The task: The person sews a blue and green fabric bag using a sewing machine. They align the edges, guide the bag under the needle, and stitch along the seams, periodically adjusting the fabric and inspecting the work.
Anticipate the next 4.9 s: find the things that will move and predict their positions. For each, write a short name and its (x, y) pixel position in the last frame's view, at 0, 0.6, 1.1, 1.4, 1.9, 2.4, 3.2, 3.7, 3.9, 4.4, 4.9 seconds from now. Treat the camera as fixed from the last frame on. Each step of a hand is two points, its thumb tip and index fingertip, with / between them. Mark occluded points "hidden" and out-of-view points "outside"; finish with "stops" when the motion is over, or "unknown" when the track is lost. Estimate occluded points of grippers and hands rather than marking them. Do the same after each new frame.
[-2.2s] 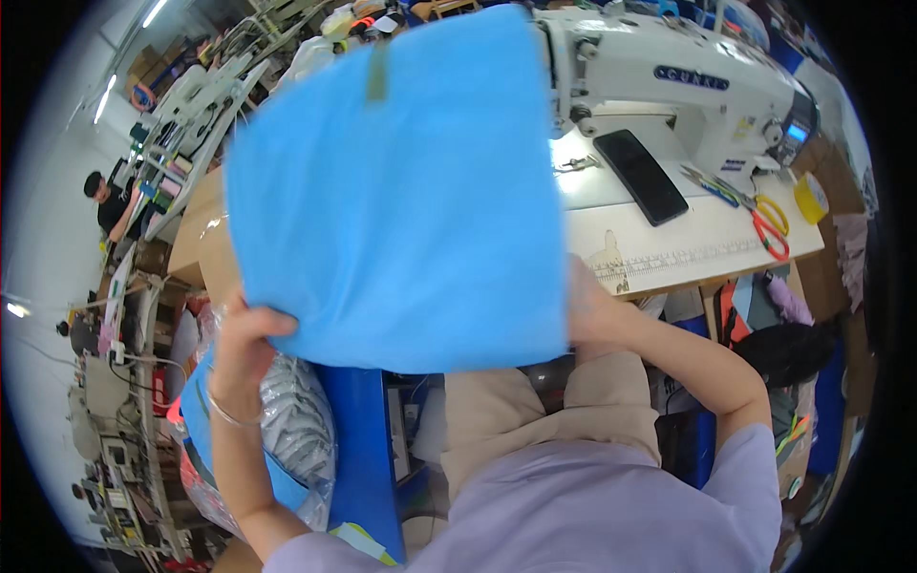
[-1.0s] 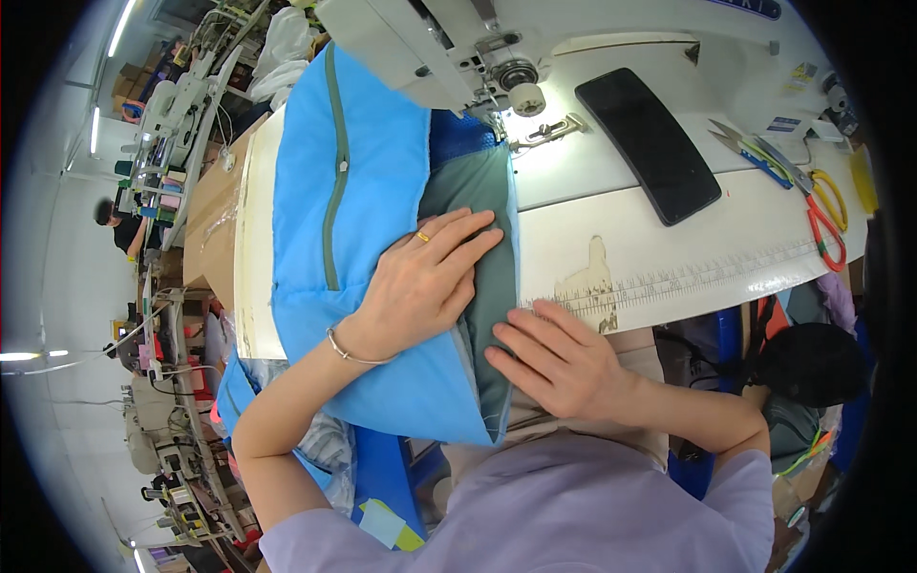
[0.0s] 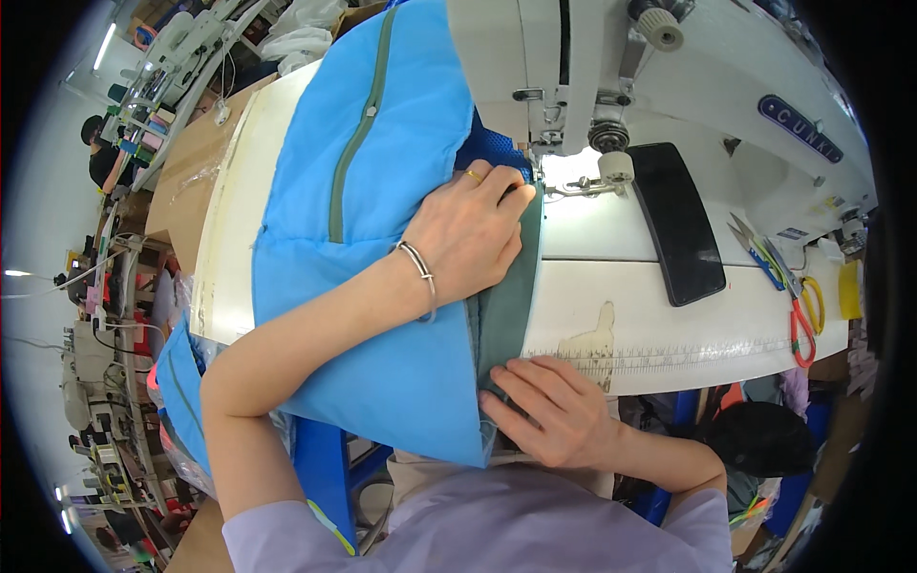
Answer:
light blue zippered fabric bag with green lining: (401, 236) (405, 233) (383, 239) (347, 291) (402, 267) (398, 285) (402, 258) (402, 214) (398, 194) (370, 260) (368, 243)
left hand: (506, 224)/(525, 194) (506, 228)/(527, 199) (277, 200)/(291, 194) (154, 343)/(177, 316) (297, 344)/(328, 338) (293, 369)/(310, 335) (284, 317)/(300, 281) (281, 233)/(301, 205) (277, 194)/(296, 170) (179, 366)/(208, 327) (215, 293)/(167, 243)
right hand: (506, 416)/(494, 392) (518, 400)/(511, 366) (471, 443)/(470, 392) (453, 485)/(462, 449) (476, 461)/(484, 441) (472, 501)/(488, 491) (499, 466)/(522, 457) (517, 401)/(535, 386) (521, 375)/(533, 346) (517, 378)/(509, 325) (507, 403)/(493, 368)

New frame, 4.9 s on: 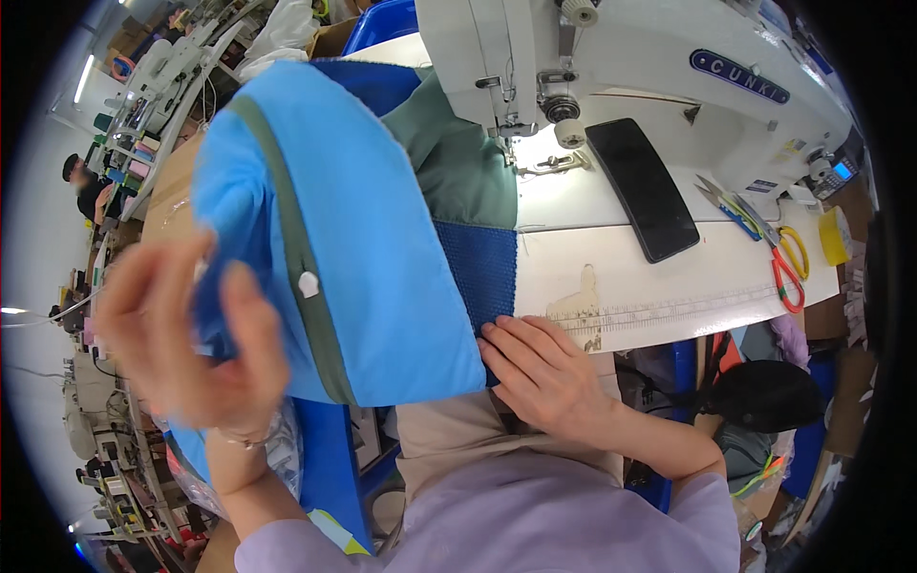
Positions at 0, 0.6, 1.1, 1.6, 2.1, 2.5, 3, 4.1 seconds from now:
light blue zippered fabric bag with green lining: (358, 236) (370, 235) (387, 224) (378, 235) (383, 246) (378, 225) (377, 214) (357, 210)
left hand: (224, 276)/(182, 228) (457, 245)/(479, 223) (450, 247)/(488, 233) (459, 263)/(497, 232) (462, 285)/(507, 250) (463, 245)/(507, 211) (459, 210)/(505, 184) (258, 226)/(270, 248)
right hand: (504, 377)/(486, 342) (463, 361)/(452, 329) (417, 351)/(411, 321) (520, 326)/(506, 302) (550, 331)/(540, 305) (551, 286)/(539, 267) (542, 257)/(532, 232) (470, 227)/(481, 207)

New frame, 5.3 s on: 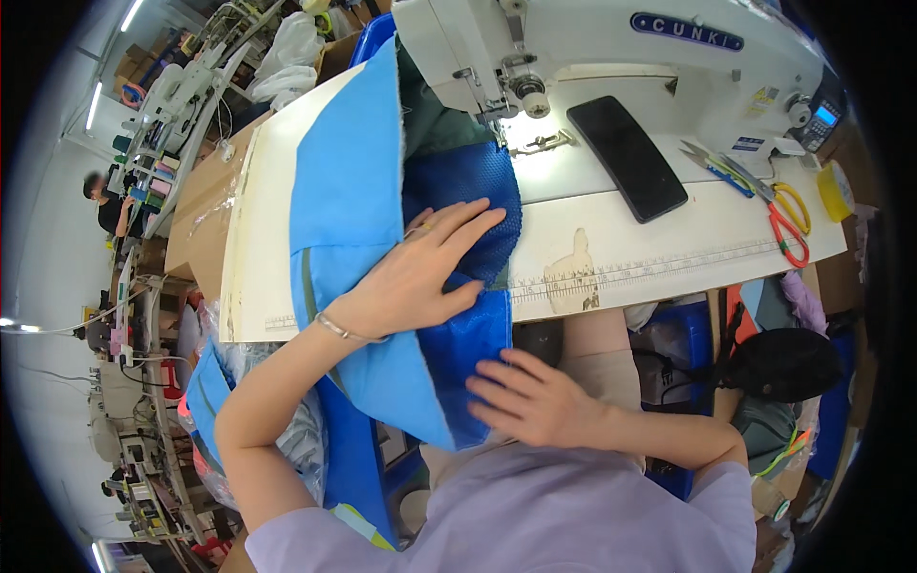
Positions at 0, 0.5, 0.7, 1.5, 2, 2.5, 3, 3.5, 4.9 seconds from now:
light blue zippered fabric bag with green lining: (405, 236) (407, 243) (408, 246) (409, 248) (410, 234) (411, 209) (413, 197) (412, 208) (411, 211)
left hand: (464, 282)/(498, 211) (447, 266)/(477, 224) (450, 301)/(468, 276) (474, 326)/(503, 286) (492, 305)/(521, 265) (492, 230)/(514, 203) (478, 213)/(496, 177) (482, 224)/(499, 203) (478, 210)/(497, 189)
right hand: (501, 418)/(483, 399) (499, 426)/(486, 404) (507, 430)/(488, 411) (517, 423)/(501, 402) (538, 410)/(512, 391) (532, 347)/(515, 325) (522, 323)/(510, 296) (519, 328)/(507, 297) (515, 333)/(509, 300)

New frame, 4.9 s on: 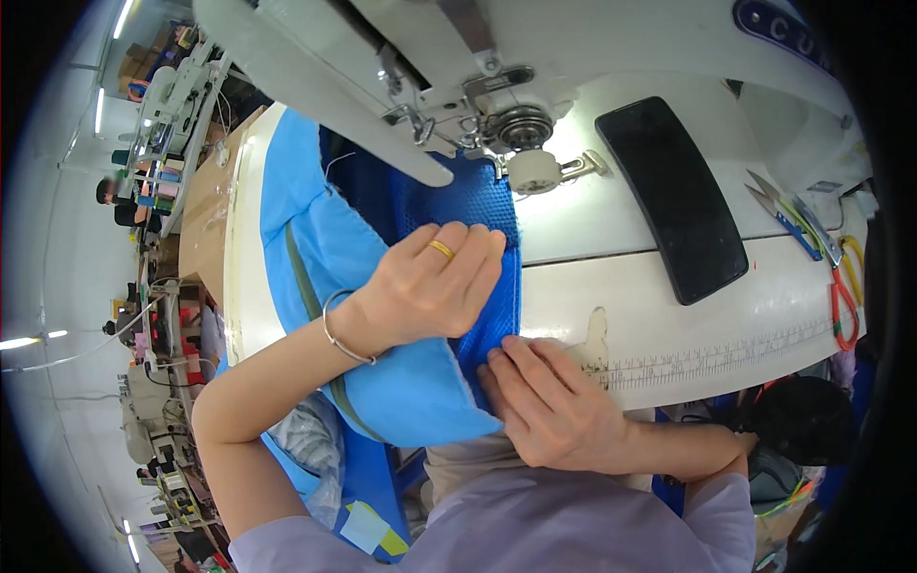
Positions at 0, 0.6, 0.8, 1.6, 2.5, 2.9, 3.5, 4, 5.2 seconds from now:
light blue zippered fabric bag with green lining: (387, 265) (378, 243) (381, 231) (384, 217) (380, 200) (377, 207) (318, 282) (322, 291) (301, 415)
left hand: (472, 255)/(495, 232) (479, 280)/(505, 241) (484, 271)/(508, 234) (484, 205)/(506, 190) (478, 192)/(505, 177) (482, 190)/(501, 179) (389, 293)/(404, 280) (356, 257)/(364, 234) (294, 418)/(295, 442)
right hand: (508, 407)/(505, 369) (509, 393)/(503, 363) (507, 384)/(503, 353) (499, 343)/(501, 292) (501, 336)/(509, 278) (513, 322)/(514, 275) (531, 309)/(520, 273) (449, 375)/(477, 288) (403, 443)/(391, 415)

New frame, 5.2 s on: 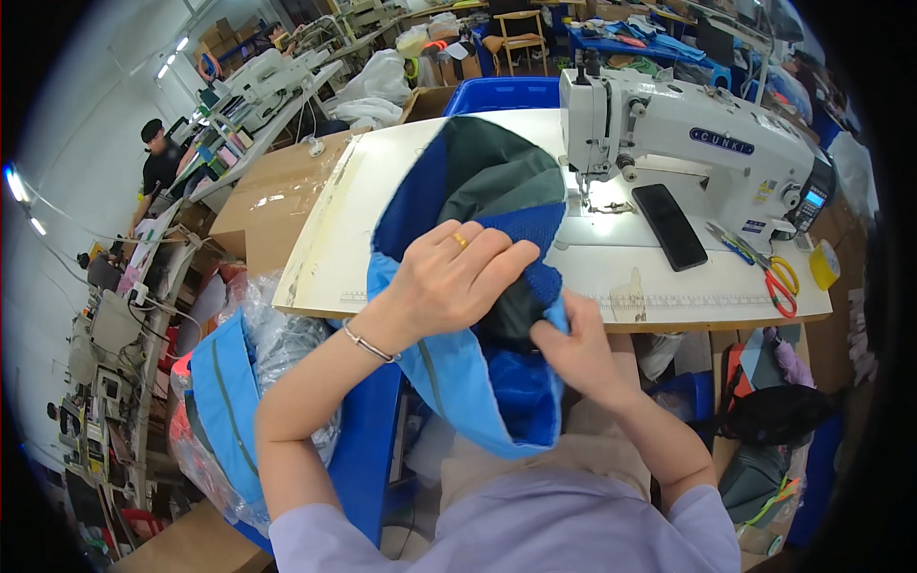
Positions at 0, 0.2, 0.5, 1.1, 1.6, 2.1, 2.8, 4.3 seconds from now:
light blue zippered fabric bag with green lining: (470, 279) (492, 308) (505, 302) (498, 293) (489, 283) (490, 290) (466, 273) (533, 85)
left hand: (492, 259)/(524, 247) (520, 281)/(541, 244) (534, 265)/(559, 242) (541, 257)/(556, 234) (537, 262)/(566, 239) (532, 236)/(552, 220) (550, 326)/(536, 213) (509, 139)/(487, 116)
right hand: (532, 326)/(522, 308) (545, 324)/(543, 324) (583, 314)/(558, 293) (585, 298)/(556, 271) (561, 299)/(558, 287) (560, 294)/(556, 289) (571, 238)/(537, 213) (595, 311)/(586, 292)

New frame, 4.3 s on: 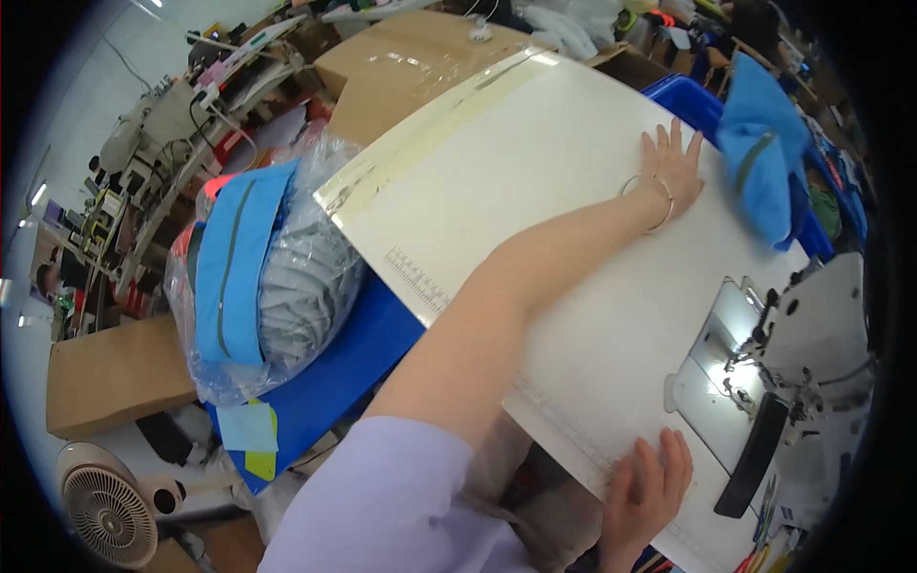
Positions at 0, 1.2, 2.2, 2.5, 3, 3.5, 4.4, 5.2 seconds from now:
light blue zippered fabric bag with green lining: (236, 265) (234, 270) hidden (551, 340) (553, 477) (524, 416) (569, 364) (570, 368)
left hand: (699, 179)/(693, 134) (280, 247)/(272, 251) unknown
right hand: (631, 469)/(642, 447) (662, 435)/(671, 417) (635, 430)/(651, 415) (645, 442)/(664, 416) (606, 426)/(682, 385) (550, 455)/(540, 422) (478, 517)/(478, 491) (487, 526)/(495, 517)

